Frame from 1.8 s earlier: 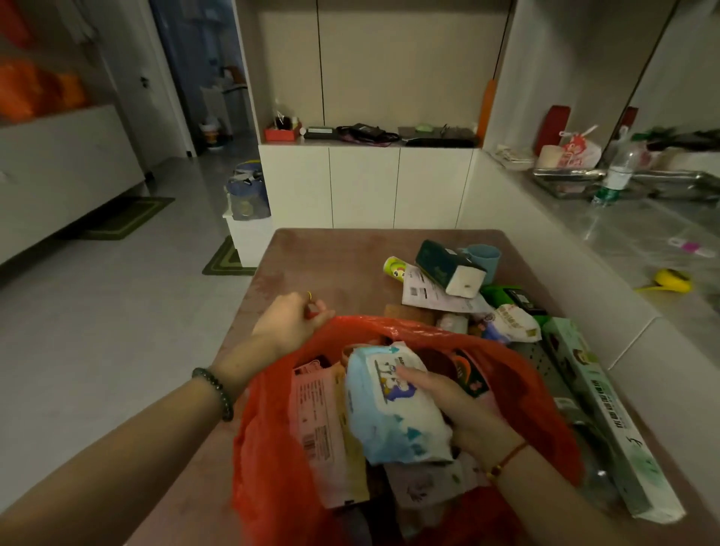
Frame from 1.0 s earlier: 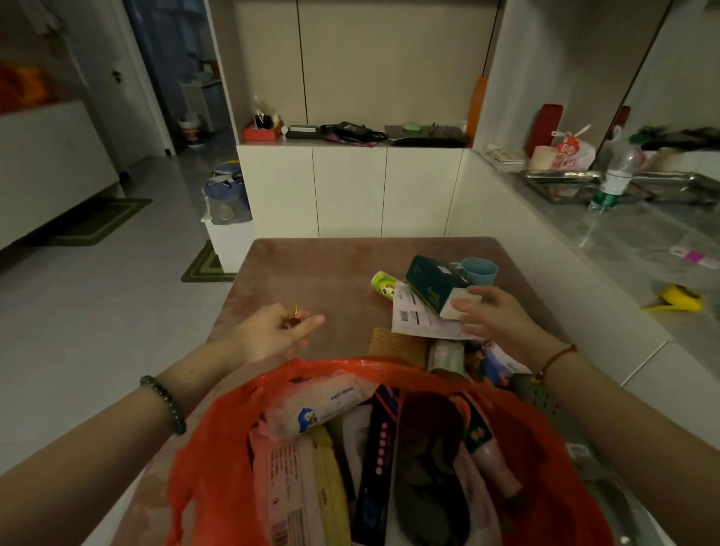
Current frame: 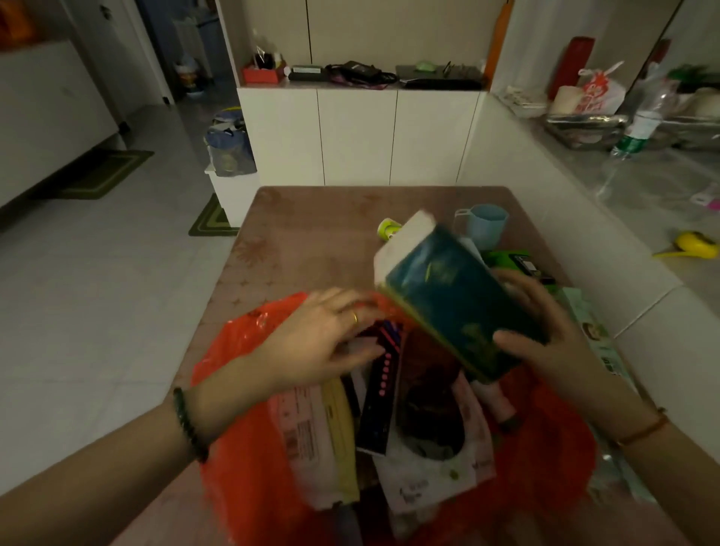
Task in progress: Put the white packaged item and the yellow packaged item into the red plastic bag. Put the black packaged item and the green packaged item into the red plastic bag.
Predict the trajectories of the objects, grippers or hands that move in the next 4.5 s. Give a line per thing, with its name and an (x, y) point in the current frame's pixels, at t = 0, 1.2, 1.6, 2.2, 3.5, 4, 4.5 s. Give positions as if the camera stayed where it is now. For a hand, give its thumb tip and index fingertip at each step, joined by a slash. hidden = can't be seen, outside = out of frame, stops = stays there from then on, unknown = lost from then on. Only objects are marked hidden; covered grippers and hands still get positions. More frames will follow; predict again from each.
red plastic bag: (388, 428) (389, 407) (405, 408) (423, 408) (375, 397) stops
dark green tissue pack: (456, 295) (360, 537) outside (347, 532) stops
white packet with pink round pad: (438, 259) (438, 259) (438, 259) (438, 259) (367, 221) (322, 237) (381, 223)
golden scouring sponge: (404, 285) (404, 285) (404, 285) (404, 285) (404, 285) (393, 287) (389, 198)
left hand: (384, 349)/(386, 318) outside unknown
right hand: (499, 342)/(494, 273) outside/(378, 541) outside (613, 393)/(587, 384) (429, 196)/(408, 210) (398, 292)/(408, 275) (392, 211)/(395, 204)

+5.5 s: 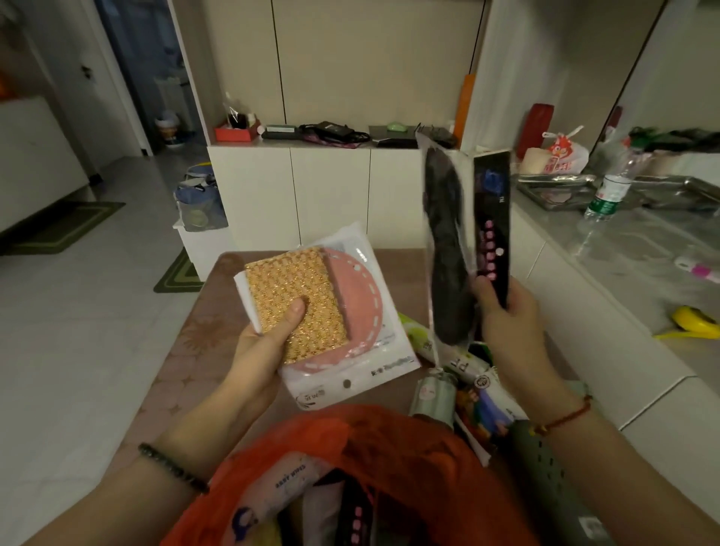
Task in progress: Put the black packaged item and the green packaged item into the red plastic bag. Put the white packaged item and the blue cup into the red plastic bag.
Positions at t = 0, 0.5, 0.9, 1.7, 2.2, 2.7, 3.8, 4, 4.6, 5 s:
red plastic bag: (354, 478) (354, 478) outside outside (385, 540) (373, 452) outside outside outside (383, 517)
white packet with pink round pad: (335, 315) outside outside outside outside hidden hidden hidden hidden hidden
golden scouring sponge: (296, 304) (306, 425) outside (407, 506) (418, 545) hidden hidden hidden hidden hidden
packaged black eye mask: (464, 248) (390, 403) (329, 533) (464, 531) (461, 539) stops
yellow-green cling film roll: (433, 344) (433, 344) (433, 344) (433, 344) (433, 344) (401, 322) outside (371, 544) outside (439, 536)
left hand: (306, 307)/(308, 299) (383, 453)/(372, 411) outside/(315, 492) (445, 514)/(409, 476) (428, 417)/(419, 376) (371, 406)/(381, 391) (313, 400)/(310, 400) (335, 396)/(321, 419) (350, 412)/(346, 415) (384, 349)/(385, 355)
right hand: (475, 273)/(460, 277) (433, 424)/(438, 386) (554, 533)/(534, 493) outside (468, 362)/(472, 337) (426, 356)/(436, 334) outside outside/(425, 535) outside/(428, 503) (498, 382)/(524, 374)

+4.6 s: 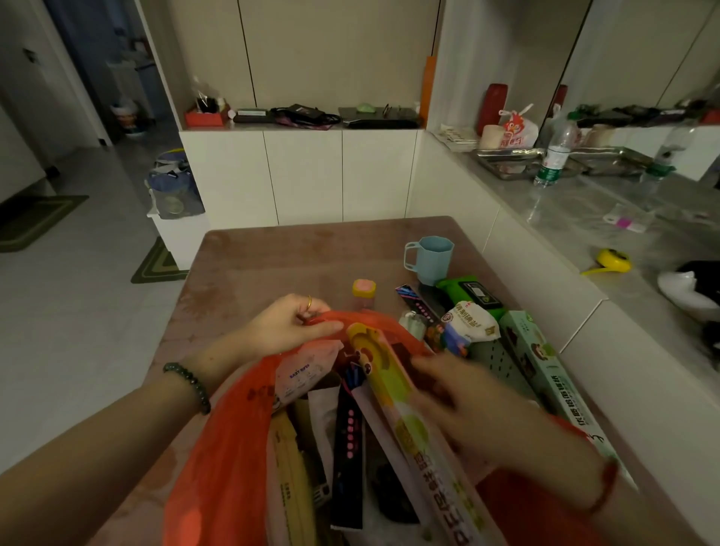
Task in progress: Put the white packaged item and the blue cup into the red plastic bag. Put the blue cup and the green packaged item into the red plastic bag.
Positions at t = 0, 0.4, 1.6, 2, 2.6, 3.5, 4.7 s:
red plastic bag: (366, 445) (370, 400) (374, 438) (368, 432) (359, 429) stops
yellow-green cling film roll: (416, 433) (451, 424) stops
white pouch with colorful picture: (465, 328) (456, 331) (343, 450) (332, 455) stops
bright green wipes pack: (472, 296) (472, 296) (472, 296) (472, 296) (468, 299) (493, 292) (372, 408)
light blue cup: (433, 259) (433, 259) (433, 259) (433, 259) (433, 259) (434, 250) (316, 384)
left hand: (341, 324)/(338, 330) (364, 283)/(366, 288) (331, 328)/(325, 344) (347, 323)/(337, 344) (413, 272)/(414, 272) (447, 250)/(431, 216) (348, 422)/(296, 331)
right hand: (404, 390)/(401, 370) (458, 314)/(479, 307) (362, 389)/(365, 402) (403, 343)/(386, 302) (452, 301)/(471, 272) (477, 279)/(499, 252) (354, 480)/(385, 398)

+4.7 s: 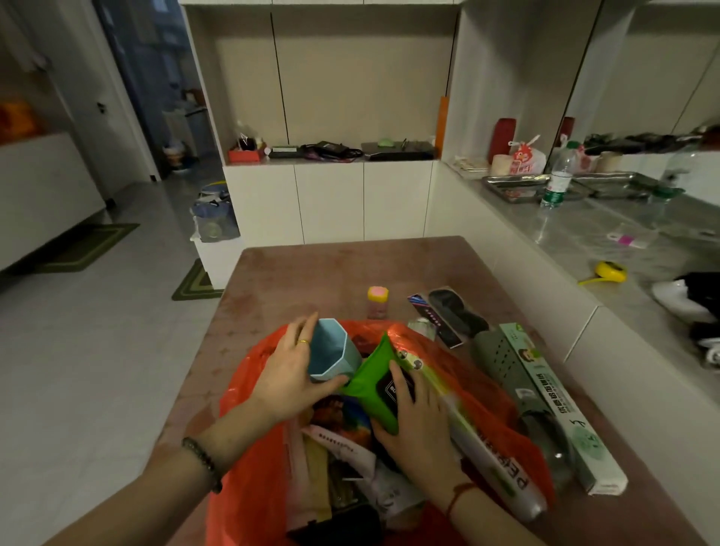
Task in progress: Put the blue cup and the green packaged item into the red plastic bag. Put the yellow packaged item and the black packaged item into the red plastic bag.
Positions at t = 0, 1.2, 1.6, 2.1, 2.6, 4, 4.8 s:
red plastic bag: (377, 439) (377, 417) (381, 419) (384, 440) (384, 382) (373, 392) (382, 387)
bright green wipes pack: (379, 385) (404, 426) stops
light blue cup: (332, 350) (463, 355) (427, 334) (436, 343) stops
small pink jar with yellow lid: (378, 301) (378, 301) (378, 301) (378, 301) (378, 301) (344, 361) (349, 354)
small pale green packet: (421, 329) hidden hidden hidden hidden hidden (413, 343)
left hand: (356, 374)/(318, 309) (450, 333)/(429, 325) (414, 303)/(390, 318) (309, 340)/(295, 332) (328, 285)/(313, 302) (333, 319)/(314, 326) (378, 293)/(378, 305)
right hand: (361, 432)/(388, 369) (511, 295)/(502, 308) (508, 329)/(486, 317) (500, 403)/(490, 409) (420, 279)/(418, 273) (342, 322)/(335, 319) (413, 349)/(400, 324)

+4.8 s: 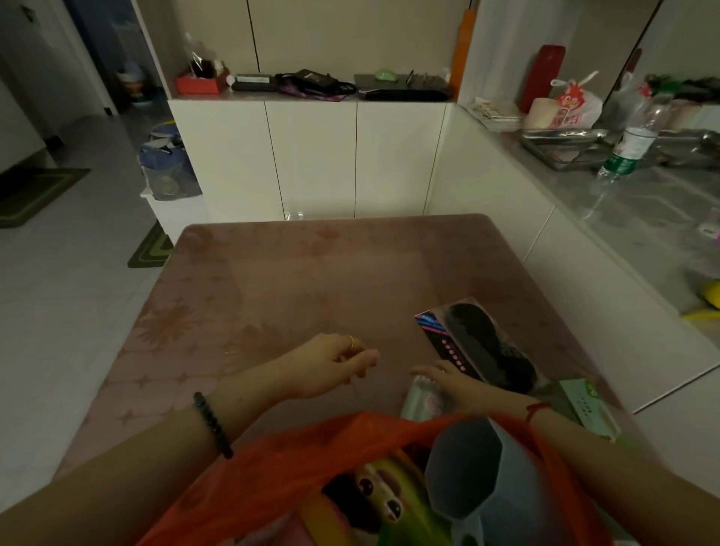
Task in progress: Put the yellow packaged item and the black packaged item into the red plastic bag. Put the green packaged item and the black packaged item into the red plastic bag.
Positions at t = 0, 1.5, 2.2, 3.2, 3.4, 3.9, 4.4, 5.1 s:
red plastic bag: (377, 484) (367, 533) (354, 491) (354, 491) (354, 491) (354, 491) (354, 491) (371, 499)
small pale green packet: (424, 400) outside hidden outside stops
packaged black eye mask: (478, 347) (478, 347) (467, 346) (438, 464) hidden hidden hidden hidden
gray-green perforated bottle-shaped holder: (557, 403) (557, 403) (557, 403) (557, 403) (596, 520) (667, 474) outside outside
left hand: (377, 351)/(375, 361) (258, 490)/(205, 545) (318, 363)/(310, 387) (404, 371)/(422, 372) (364, 522)/(387, 514) outside outside outside
right hand: (427, 421)/(407, 370) outside (473, 372)/(498, 343) (621, 482)/(624, 425) outside/(612, 508) outside unknown

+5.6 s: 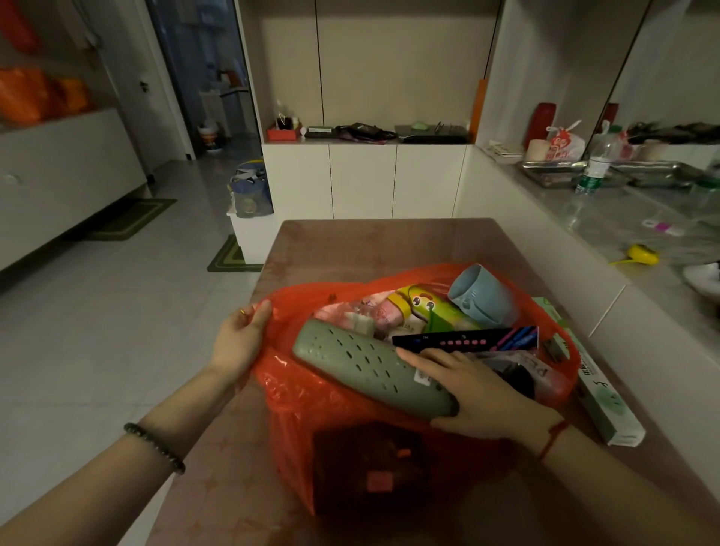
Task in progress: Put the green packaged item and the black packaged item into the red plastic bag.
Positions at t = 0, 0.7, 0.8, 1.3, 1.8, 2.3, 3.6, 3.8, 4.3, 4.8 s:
red plastic bag: (405, 388) (390, 376) (389, 373) (391, 331) (398, 337) (399, 337) (401, 334) (398, 335) (398, 316) (395, 274)
gray-green perforated bottle-shaped holder: (377, 367) (364, 318) (364, 318) (364, 318) (364, 318) (364, 318) (364, 318) (364, 318) hidden hidden
long green and white foil box: (589, 374) (589, 374) (589, 374) (589, 374) (589, 374) (572, 349) (386, 295) (386, 295) (386, 295) hidden
left hand: (271, 296)/(281, 313) (255, 257)/(264, 270) (254, 252)/(263, 266) (267, 169)/(273, 181) (285, 192)/(288, 208) (299, 209)/(301, 221) (282, 214)/(278, 231) (267, 245)/(287, 306) (262, 160)/(274, 155) (285, 83)/(299, 83)
right hand: (424, 420)/(397, 342) (555, 353)/(566, 347) (571, 334)/(568, 348) (533, 137)/(547, 136) (562, 205)/(564, 213) (575, 402)/(596, 361) (495, 241)/(498, 197) (511, 272)/(516, 273) (524, 154)/(521, 156) (501, 96)/(489, 97)

